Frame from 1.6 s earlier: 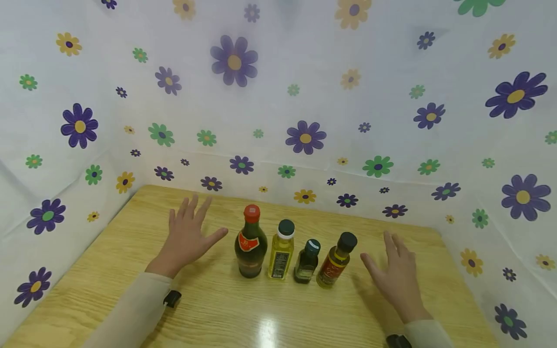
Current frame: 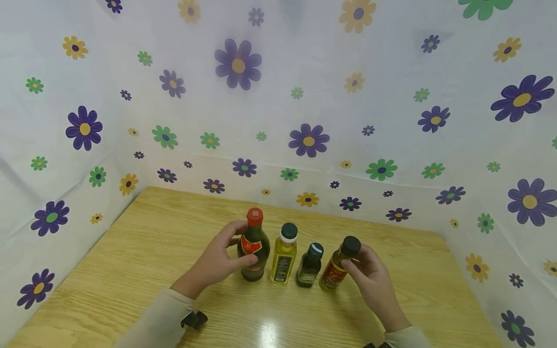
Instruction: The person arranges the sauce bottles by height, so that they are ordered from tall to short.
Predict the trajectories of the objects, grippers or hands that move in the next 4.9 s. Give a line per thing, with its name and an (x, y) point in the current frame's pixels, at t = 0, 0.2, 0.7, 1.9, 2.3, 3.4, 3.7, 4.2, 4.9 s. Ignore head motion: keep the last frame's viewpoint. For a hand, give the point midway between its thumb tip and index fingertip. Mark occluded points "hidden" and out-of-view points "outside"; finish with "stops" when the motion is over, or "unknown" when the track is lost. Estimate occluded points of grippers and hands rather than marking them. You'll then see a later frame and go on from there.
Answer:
large green bottle with red cap: (253, 247) (254, 248) (253, 248) (254, 247) (251, 244) (243, 219) (244, 215) (244, 209) (244, 210)
left hand: (259, 237) (259, 238) (259, 240) (263, 243) (258, 240) (251, 215) (252, 210) (251, 205) (252, 205)

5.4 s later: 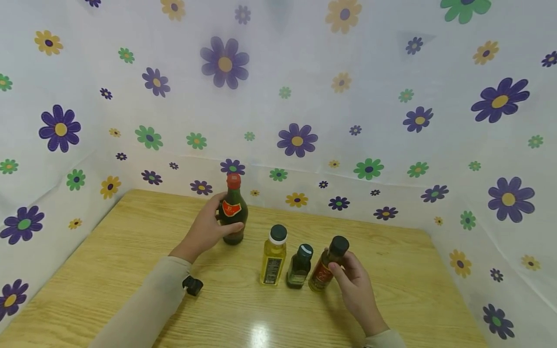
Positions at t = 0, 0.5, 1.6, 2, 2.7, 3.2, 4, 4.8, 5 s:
yellow oil bottle with dark label: (274, 257) (274, 257) (274, 257) (274, 257) (274, 257) (274, 256) (274, 256) (269, 250) (265, 240)
left hand: (241, 208) (241, 207) (239, 208) (232, 203) (272, 247) (275, 246) (277, 247) (272, 241) (267, 231)

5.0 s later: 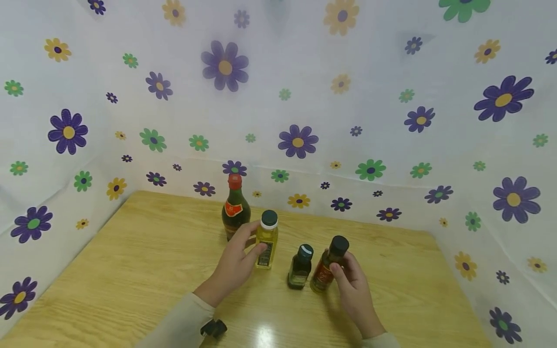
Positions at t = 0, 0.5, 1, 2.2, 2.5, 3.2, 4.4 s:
yellow oil bottle with dark label: (266, 241) (272, 228) (272, 224) stops
left hand: (268, 232) (274, 220) (274, 214) stops

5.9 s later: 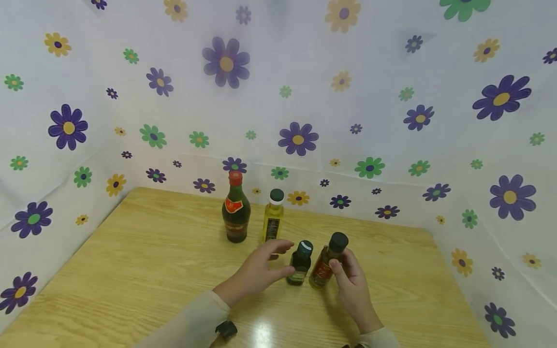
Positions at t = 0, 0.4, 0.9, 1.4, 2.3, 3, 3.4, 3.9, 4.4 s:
left hand: (295, 253) (301, 255) (302, 254) (302, 255) (271, 221) (233, 196) (238, 198) (243, 198) (244, 200)

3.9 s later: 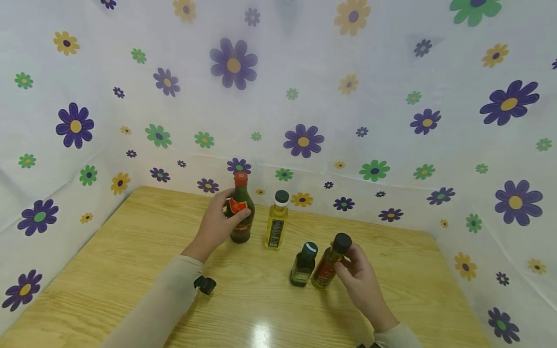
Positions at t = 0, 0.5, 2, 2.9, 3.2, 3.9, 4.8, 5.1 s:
red-labelled bottle with black cap: (331, 263) (329, 261) (308, 230) stops
right hand: (334, 249) (332, 246) (312, 217) (309, 218) (309, 218) (324, 216) (310, 248) (308, 246)

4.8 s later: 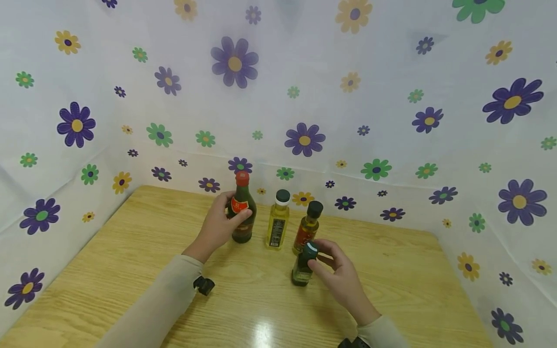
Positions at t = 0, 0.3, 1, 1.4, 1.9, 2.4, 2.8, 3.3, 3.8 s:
small dark green bottle: (305, 265) (304, 265) (304, 265) (311, 264) (339, 248) (338, 241) stops
right hand: (311, 248) (309, 246) (304, 251) (313, 248) (341, 232) (339, 225) (339, 223) (339, 225) (337, 228)

